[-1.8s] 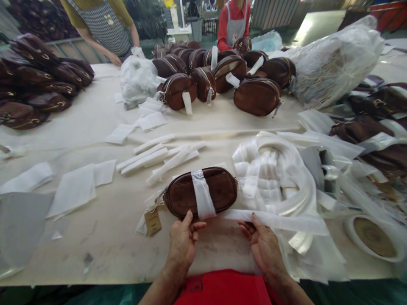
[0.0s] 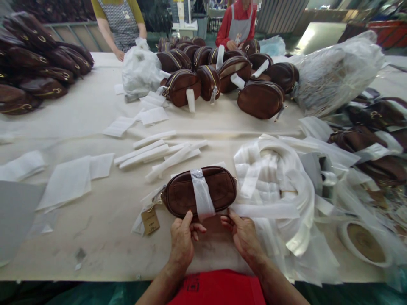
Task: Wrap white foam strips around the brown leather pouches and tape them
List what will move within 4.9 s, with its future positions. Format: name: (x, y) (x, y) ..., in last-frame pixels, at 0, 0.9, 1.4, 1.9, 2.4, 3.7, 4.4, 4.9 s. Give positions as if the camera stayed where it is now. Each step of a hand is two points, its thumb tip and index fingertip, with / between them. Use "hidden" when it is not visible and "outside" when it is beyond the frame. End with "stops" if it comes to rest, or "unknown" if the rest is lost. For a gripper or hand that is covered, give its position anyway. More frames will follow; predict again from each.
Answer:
brown leather pouch with foam band and hang tag: (200, 193) (198, 193) (198, 192) (198, 192) (198, 189) (192, 192) (190, 194) (191, 190)
long white foam strip: (251, 211) (235, 210) (234, 209) (224, 211) (203, 216) (192, 217) (187, 219) (171, 215)
left hand: (194, 209)/(186, 221) (182, 205)/(178, 213) (181, 205)/(177, 214) (181, 206)/(176, 215) (184, 216)/(180, 215) (186, 217)/(180, 213) (182, 219)/(184, 219) (160, 210)/(161, 216)
right hand: (228, 210)/(228, 214) (219, 212)/(220, 220) (226, 208)/(227, 212) (216, 212)/(215, 219) (211, 216)/(213, 224) (207, 180)/(205, 172) stops

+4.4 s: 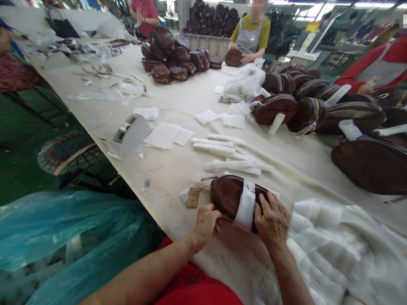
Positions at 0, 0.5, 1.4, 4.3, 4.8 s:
long white foam strip: (224, 220) (217, 206) (239, 219) hidden hidden
brown leather pouch with foam-wrapped pull: (372, 165) (372, 165) (372, 165) (372, 165) (380, 160)
left hand: (220, 216)/(222, 218) (210, 195)/(207, 200) (212, 202)/(211, 180) unknown
right hand: (258, 203)/(260, 195) (257, 203)/(260, 195) (285, 255)/(288, 245) unknown

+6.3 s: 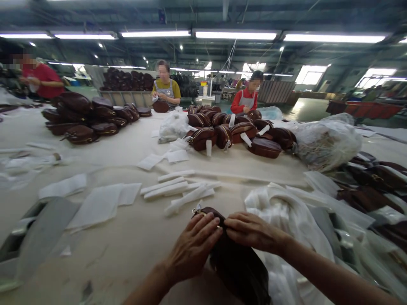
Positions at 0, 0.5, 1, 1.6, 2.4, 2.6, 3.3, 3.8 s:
brown leather pouch with foam-wrapped pull: (232, 254) (221, 248) (223, 242) (207, 235) (196, 235) (193, 234) stops
rolled white foam stick: hidden hidden hidden hidden (199, 191) (184, 185) (176, 227) (180, 226)
left hand: (208, 243)/(221, 232) (216, 256)/(218, 245) (223, 239)/(216, 222) (205, 235)/(202, 222) (194, 234)/(196, 221) (190, 236)/(194, 227) (191, 237)/(191, 229) (192, 235)/(191, 228)
right hand: (232, 233)/(228, 234) (235, 260)/(232, 244) (234, 244)/(237, 227) (216, 233)/(216, 222) (191, 199)/(187, 199) (194, 193)/(192, 192) (195, 224)/(187, 226) (203, 219)/(196, 223)

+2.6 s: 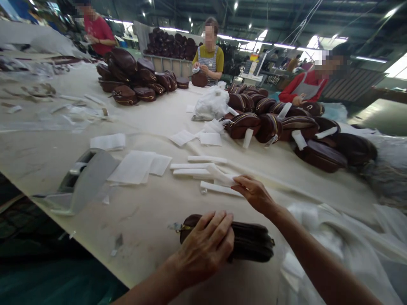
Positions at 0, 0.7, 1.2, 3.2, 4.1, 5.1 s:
brown leather pouch with foam-wrapped pull: (228, 239) (223, 243) (225, 241) hidden (253, 265) (262, 275)
rolled white foam stick: (223, 177) (214, 228) (217, 226) hidden (250, 252) (259, 255)
right hand: (233, 190)/(229, 188) (240, 235)/(228, 232) (249, 232)/(238, 231) outside (312, 239)/(300, 233) (345, 229)/(357, 243)

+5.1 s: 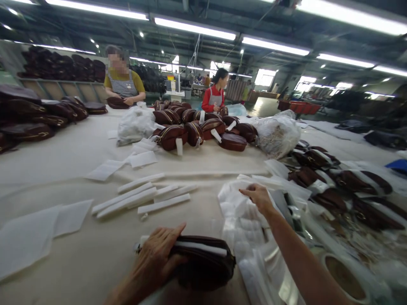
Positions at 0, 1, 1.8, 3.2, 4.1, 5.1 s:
brown leather pouch with foam-wrapped pull: (189, 261) (194, 263) (175, 231) (171, 237) (175, 247) (180, 254)
small white foam sheet: (240, 187) (164, 240) hidden hidden hidden hidden
white foam wrapping strip: hidden hidden hidden (153, 204) (163, 203) (173, 202)
left hand: (184, 254)/(185, 225) (183, 255)/(190, 233) (161, 204)/(164, 195) (174, 213)/(168, 220) (174, 210)/(172, 221) (179, 215)/(172, 227)
right hand: (239, 188)/(249, 193) (193, 228)/(185, 229) unknown

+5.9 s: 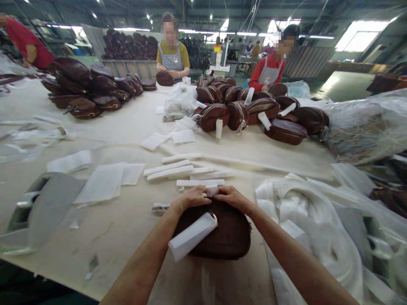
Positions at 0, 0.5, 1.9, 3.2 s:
white foam wrapping strip: (211, 191) (209, 194) (218, 209) (215, 219)
left hand: (208, 203)/(208, 202) (208, 204)/(209, 204) (213, 238)/(214, 239) (209, 259)/(218, 244)
right hand: (214, 199)/(213, 201) (210, 204)/(210, 205) (217, 215)/(213, 216) (219, 229)/(213, 232)

